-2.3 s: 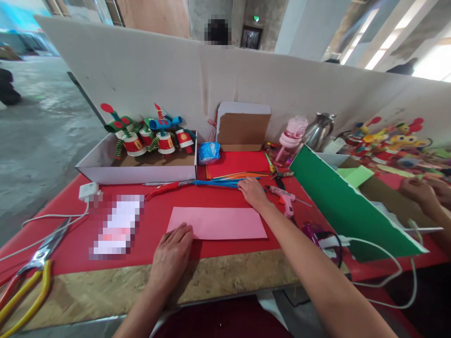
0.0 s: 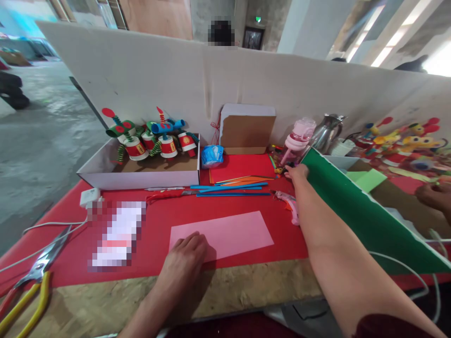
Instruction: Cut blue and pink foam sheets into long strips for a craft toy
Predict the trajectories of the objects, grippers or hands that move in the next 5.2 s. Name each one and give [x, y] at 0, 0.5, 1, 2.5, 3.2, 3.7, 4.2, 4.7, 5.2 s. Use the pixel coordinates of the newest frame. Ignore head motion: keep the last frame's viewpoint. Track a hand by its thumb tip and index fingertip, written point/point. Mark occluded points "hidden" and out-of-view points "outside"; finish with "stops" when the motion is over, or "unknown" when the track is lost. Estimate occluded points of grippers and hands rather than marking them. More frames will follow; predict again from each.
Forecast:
left hand: [205, 260]/[208, 255] [203, 260]/[207, 254] [198, 254]/[206, 249] [214, 247]/[220, 252] [210, 253]/[218, 253] [209, 253]/[218, 253] [210, 253]/[217, 255] [216, 251]/[218, 255] [214, 248]/[218, 251]

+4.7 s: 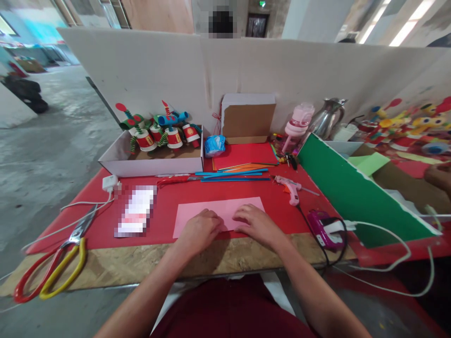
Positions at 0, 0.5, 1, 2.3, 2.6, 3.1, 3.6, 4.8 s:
flat pink sheet: [221, 214] [221, 212] [220, 212] [220, 220] [220, 221] [215, 223] [221, 207] [216, 195]
long pink sheet: hidden hidden hidden hidden hidden hidden [228, 230] [247, 223]
left hand: [219, 225]/[221, 229] [218, 223]/[221, 226] [219, 220]/[221, 226] [206, 232]/[210, 222] [231, 206]/[236, 199] [247, 200]/[251, 199] [240, 180]/[241, 182] [185, 212]/[208, 197]
right hand: [233, 228]/[231, 221] [233, 219]/[232, 222] [235, 218]/[235, 225] [268, 218]/[258, 208] [261, 206]/[260, 199] [256, 203]/[254, 197] [248, 208]/[244, 203] [283, 217]/[277, 214]

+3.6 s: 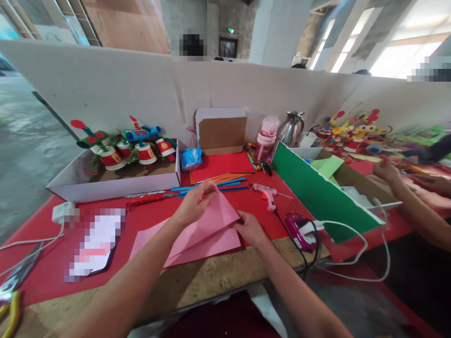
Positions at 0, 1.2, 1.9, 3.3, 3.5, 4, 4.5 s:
flat pink sheet: [197, 223] [195, 210] [194, 183] [221, 172] stops
long pink sheet: [208, 247] [228, 236] [221, 236] [201, 227] [199, 225] [201, 229] [201, 232]
left hand: [215, 192]/[216, 194] [159, 234]/[186, 212] [166, 193]/[169, 198] [168, 243]/[181, 240] [158, 237]/[163, 239] [159, 233]/[149, 247] [152, 241]/[155, 247]
right hand: [227, 219]/[223, 215] [262, 224]/[257, 221] [255, 225]/[249, 219] [236, 225]/[232, 228] [234, 218]/[235, 223] [236, 217]/[241, 223] [236, 216]/[242, 225]

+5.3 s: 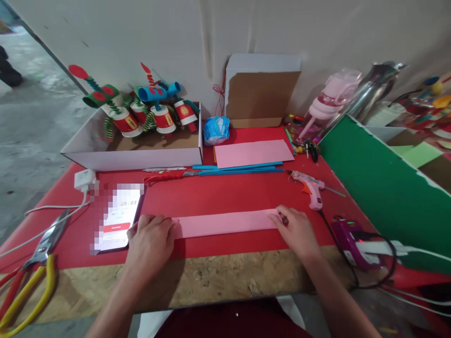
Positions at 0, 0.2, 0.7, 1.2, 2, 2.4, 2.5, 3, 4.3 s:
left hand: [172, 223]/[173, 228] [172, 223]/[172, 230] [171, 227]/[171, 233] [171, 226]/[171, 232] [172, 227]/[173, 234] [174, 224]/[172, 232] [175, 224]/[171, 233] [178, 228]/[211, 217] [241, 270]/[233, 227]
right hand: [270, 211]/[276, 222] [271, 211]/[276, 222] [274, 214]/[276, 222] [273, 213]/[275, 221] [273, 215]/[276, 223] [273, 214]/[273, 219] [273, 214]/[272, 211] [260, 222]/[231, 221] [227, 233]/[219, 215]

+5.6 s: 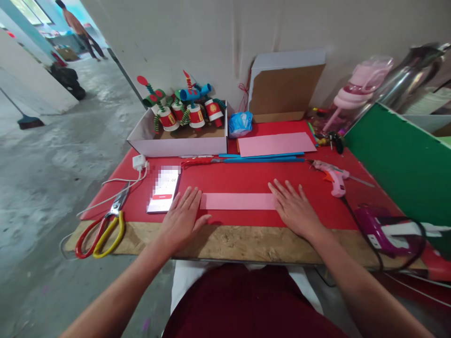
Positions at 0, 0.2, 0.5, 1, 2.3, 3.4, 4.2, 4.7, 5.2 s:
long pink sheet: [238, 201] [236, 199] [258, 198] [270, 177] [292, 213] [257, 203] [256, 199] [255, 199] [260, 200]
left hand: [208, 211]/[203, 191] [206, 202]/[206, 188] [221, 188]/[219, 192] [284, 128]/[262, 137] [261, 149]/[250, 149] [223, 194]/[211, 196] [209, 198]/[216, 196] [217, 219]/[212, 193] [239, 227]/[239, 200]
right hand: [274, 198]/[268, 183] [258, 198]/[256, 180] [247, 203]/[243, 181] [267, 142]/[258, 143] [253, 175]/[247, 169] [282, 192]/[274, 187] [224, 231]/[226, 202] [224, 231]/[226, 203] [290, 211]/[294, 190]

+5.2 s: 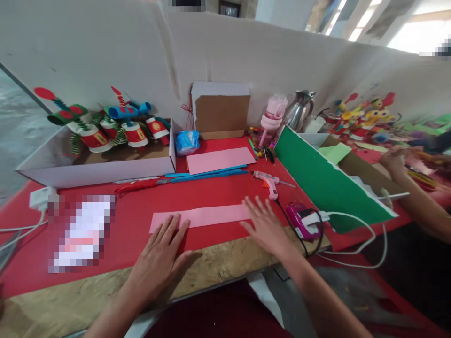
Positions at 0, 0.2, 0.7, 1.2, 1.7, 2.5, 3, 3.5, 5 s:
left hand: [189, 251]/[188, 221] [189, 252]/[189, 223] [190, 251]/[188, 223] [215, 256]/[211, 222] [165, 252]/[156, 218] [175, 236]/[167, 206] [178, 234]/[170, 204] [185, 241]/[182, 209] [152, 256]/[158, 232]
right hand: [238, 221]/[241, 200] [214, 238]/[215, 208] [204, 255]/[204, 221] [214, 248]/[213, 219] [217, 244]/[211, 220] [234, 235]/[231, 212] [235, 227]/[237, 203] [221, 220]/[225, 198] [241, 236]/[236, 214]

